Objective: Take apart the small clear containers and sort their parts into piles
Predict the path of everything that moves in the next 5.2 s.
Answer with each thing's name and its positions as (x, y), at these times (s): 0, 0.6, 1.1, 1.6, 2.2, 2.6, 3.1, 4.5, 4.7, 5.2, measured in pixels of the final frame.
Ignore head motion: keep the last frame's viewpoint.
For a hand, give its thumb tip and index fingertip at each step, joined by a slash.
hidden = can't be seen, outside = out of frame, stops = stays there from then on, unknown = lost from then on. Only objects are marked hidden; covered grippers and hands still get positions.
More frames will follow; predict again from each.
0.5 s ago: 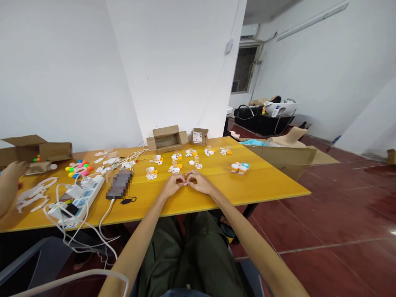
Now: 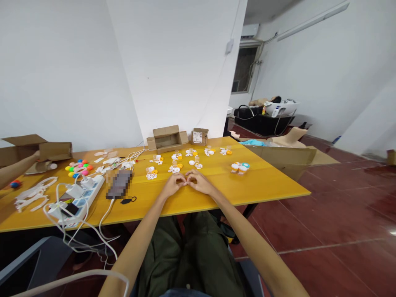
small orange container lid: (186, 181) (186, 182) (186, 181) (186, 181) (186, 181) (186, 181) (187, 180) (186, 181) (187, 180) (191, 174)
left hand: (187, 183)/(186, 185) (187, 184)/(186, 185) (187, 184)/(185, 184) (187, 183)/(186, 182) (186, 182)/(185, 184) (184, 181)/(184, 184) (186, 180)/(185, 184) (186, 185)/(186, 185) (187, 185)/(189, 183) (191, 182)/(194, 177)
right hand: (185, 184)/(187, 185) (185, 183)/(186, 185) (192, 177)/(192, 178) (196, 175)/(196, 177) (197, 173)/(195, 175) (182, 186)/(182, 182) (184, 184)/(184, 182) (191, 183)/(192, 184) (196, 181)/(195, 181) (200, 176)/(198, 177)

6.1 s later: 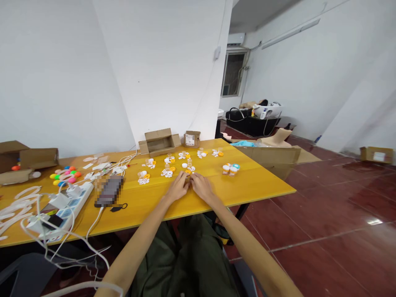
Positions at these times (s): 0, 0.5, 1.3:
left hand: (187, 184)/(192, 177) (188, 185)/(188, 186) (186, 187)/(188, 188)

